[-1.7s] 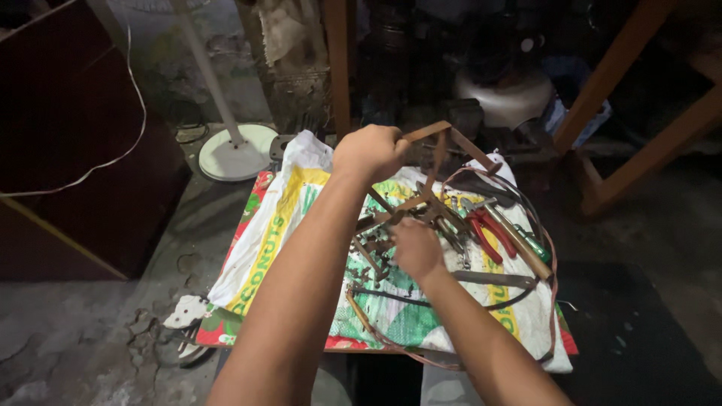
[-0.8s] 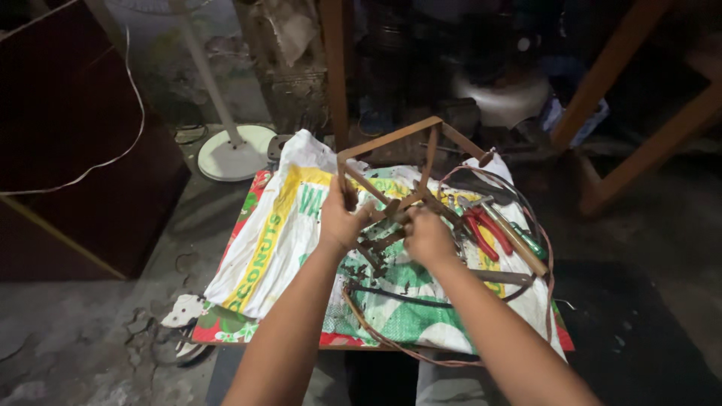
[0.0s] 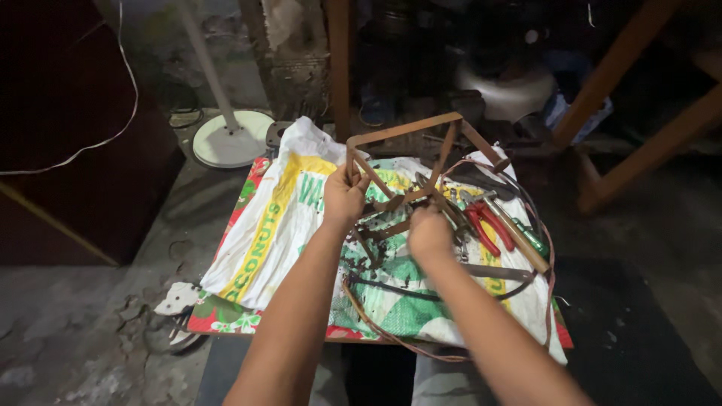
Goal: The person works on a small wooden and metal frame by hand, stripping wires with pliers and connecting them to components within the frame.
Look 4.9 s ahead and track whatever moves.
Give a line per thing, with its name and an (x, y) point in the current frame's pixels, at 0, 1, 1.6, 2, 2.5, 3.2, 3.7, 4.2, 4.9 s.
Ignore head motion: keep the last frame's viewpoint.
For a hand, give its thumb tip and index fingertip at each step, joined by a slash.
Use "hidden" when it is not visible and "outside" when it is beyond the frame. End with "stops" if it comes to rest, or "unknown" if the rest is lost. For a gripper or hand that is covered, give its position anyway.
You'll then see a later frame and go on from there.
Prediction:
rusty metal frame: (408, 180) (404, 170) (426, 146) (410, 143) (390, 179) (394, 182) (397, 187) (389, 188) (389, 190)
twisted reddish wire: (551, 293) (551, 293) (551, 293) (551, 293) (551, 293) (551, 293) (551, 293) (480, 356) (553, 268)
short rusty metal bar: (395, 230) (410, 221) (412, 233) (418, 236) (415, 253) (432, 253) stops
left hand: (367, 176)/(360, 180) (356, 179)/(357, 181) (379, 116)/(378, 113) (370, 162)/(366, 149) (355, 208)/(337, 195) (371, 195)/(369, 198) (371, 197)/(365, 201) stops
right hand: (419, 219)/(419, 219) (418, 233)/(417, 223) (417, 238)/(419, 233) (420, 241)/(424, 241) (418, 254)/(420, 249) (522, 198)/(534, 181) (533, 208)/(547, 187) (477, 199)/(513, 160) (615, 102)/(593, 121)

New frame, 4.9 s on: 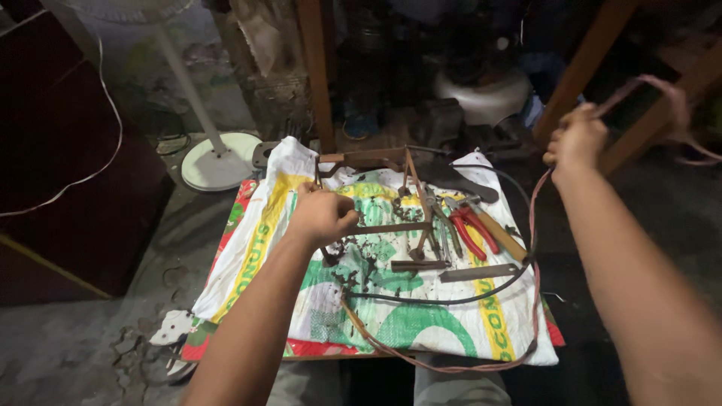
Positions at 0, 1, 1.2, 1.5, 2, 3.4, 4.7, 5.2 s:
rusty metal frame: (372, 205) (363, 202) (368, 210) (368, 210) (368, 210) (346, 196) (361, 207) (360, 204)
twisted reddish wire: (536, 271) (453, 378) (364, 161) (363, 169) (353, 176) (462, 138) (589, 273) (589, 261)
left hand: (354, 215)/(347, 219) (355, 213)/(351, 204) (362, 212)/(351, 160) (349, 176)/(338, 155) (349, 172)/(342, 172) (401, 217)/(394, 210) (386, 206)/(370, 197) (396, 219)/(379, 216)
right hand: (582, 103)/(564, 122) (375, 195)/(376, 192) (395, 154)/(397, 159) (394, 160)/(399, 173) (376, 171)/(387, 183) (470, 158)/(471, 160) (465, 184)/(463, 200) (458, 217)/(458, 222)

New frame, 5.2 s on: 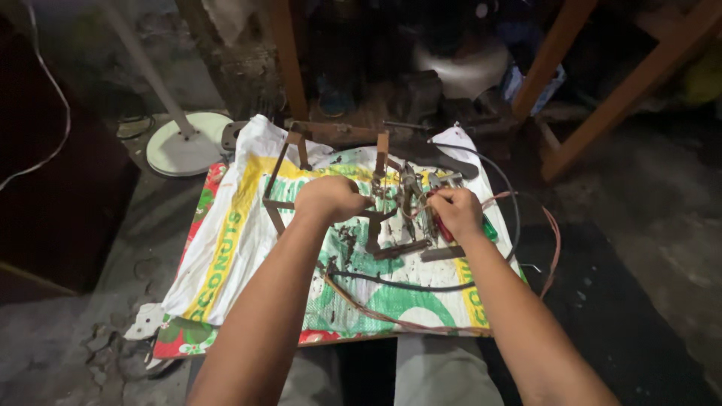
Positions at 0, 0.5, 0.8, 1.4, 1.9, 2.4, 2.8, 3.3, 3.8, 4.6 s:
twisted reddish wire: (555, 239) (554, 242) (553, 242) (551, 242) (554, 245) (550, 246) (544, 253) (538, 251) (542, 241) (487, 198)
right hand: (432, 199)/(432, 203) (431, 201)/(435, 207) (431, 198)/(432, 207) (426, 196)/(430, 201) (428, 190)/(432, 196) (424, 193)/(429, 195) (417, 182)/(415, 178) (414, 177)/(415, 179) (413, 179)/(408, 171) (404, 186)/(402, 178)

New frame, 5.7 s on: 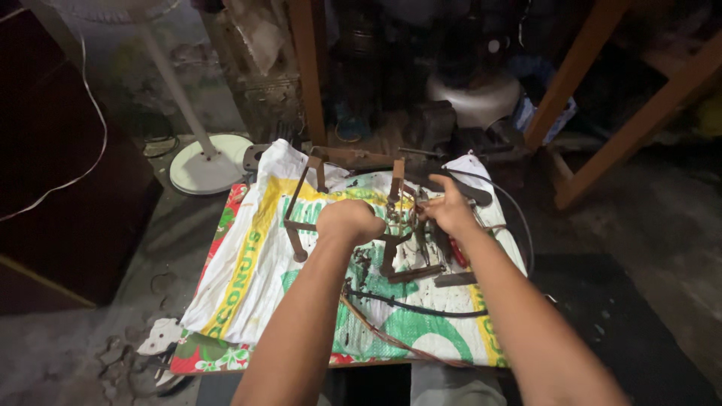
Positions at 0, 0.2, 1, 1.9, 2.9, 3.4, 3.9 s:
twisted reddish wire: (496, 227) (497, 226) (493, 222) (492, 212) (493, 215) (496, 218) (497, 226)
left hand: (373, 227)/(367, 223) (370, 227)/(365, 224) (404, 200)/(402, 198) (390, 218)/(389, 214) (389, 212)/(387, 208) (401, 200)/(394, 205) (401, 200)/(391, 202)
right hand: (430, 211)/(433, 181) (423, 204)/(435, 175) (422, 215)/(420, 189) (421, 219)/(422, 192) (425, 199)/(423, 193) (431, 200)/(431, 198) (427, 201)/(425, 196)

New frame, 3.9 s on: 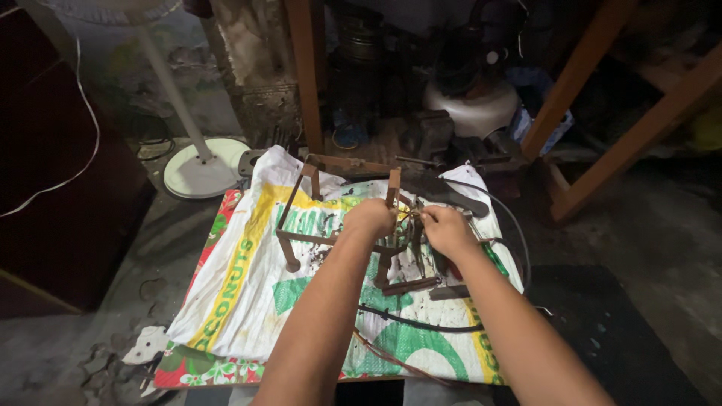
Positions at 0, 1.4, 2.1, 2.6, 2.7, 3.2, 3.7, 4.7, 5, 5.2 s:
twisted reddish wire: (494, 241) (421, 374) (503, 252) (495, 247) (487, 239) (489, 243) (435, 228) (407, 199) (406, 194) (412, 186)
left hand: (397, 213)/(386, 214) (408, 227)/(409, 223) (414, 232)/(407, 225) (410, 231)/(408, 225) (409, 231)/(408, 224) (406, 226)/(409, 222) (422, 232)/(410, 221) (410, 220)/(408, 214) (416, 214)/(407, 214) (417, 210)/(407, 211)
right hand: (423, 214)/(421, 209) (460, 237)/(459, 238) (421, 232)/(412, 228) (418, 236)/(413, 236) (413, 237)/(414, 240) (475, 210)/(467, 238) (457, 189)/(448, 206) (416, 218)/(412, 199) (425, 192)/(421, 188) (427, 241)/(420, 234)

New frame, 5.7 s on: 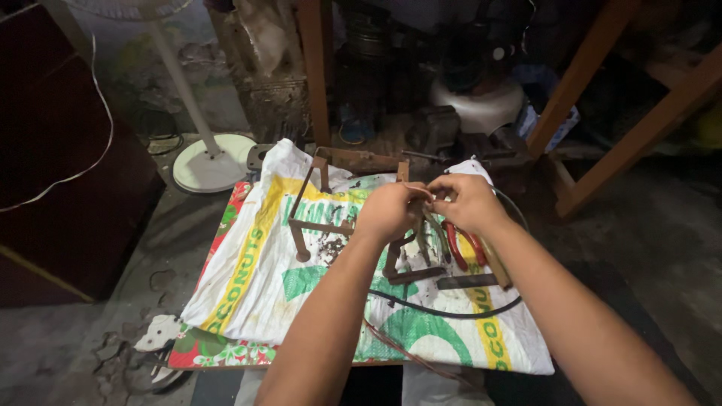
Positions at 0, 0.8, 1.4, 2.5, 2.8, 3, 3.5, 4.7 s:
twisted reddish wire: (426, 193) (435, 197) (438, 202) (437, 173) (436, 175) (426, 182) (421, 193) (421, 209)
left hand: (424, 203)/(430, 196) (437, 229)/(422, 202) (436, 252)/(419, 233) (440, 207)/(425, 203) (432, 200)/(422, 202) (424, 189)/(417, 189) (423, 184)/(418, 185) (434, 222)/(427, 192)
right hand: (430, 206)/(429, 192) (448, 205)/(447, 194) (452, 200)/(448, 197) (454, 193)/(451, 188) (450, 182)/(446, 185) (455, 192)/(450, 195) (429, 222)/(452, 209) (429, 213)/(442, 198)

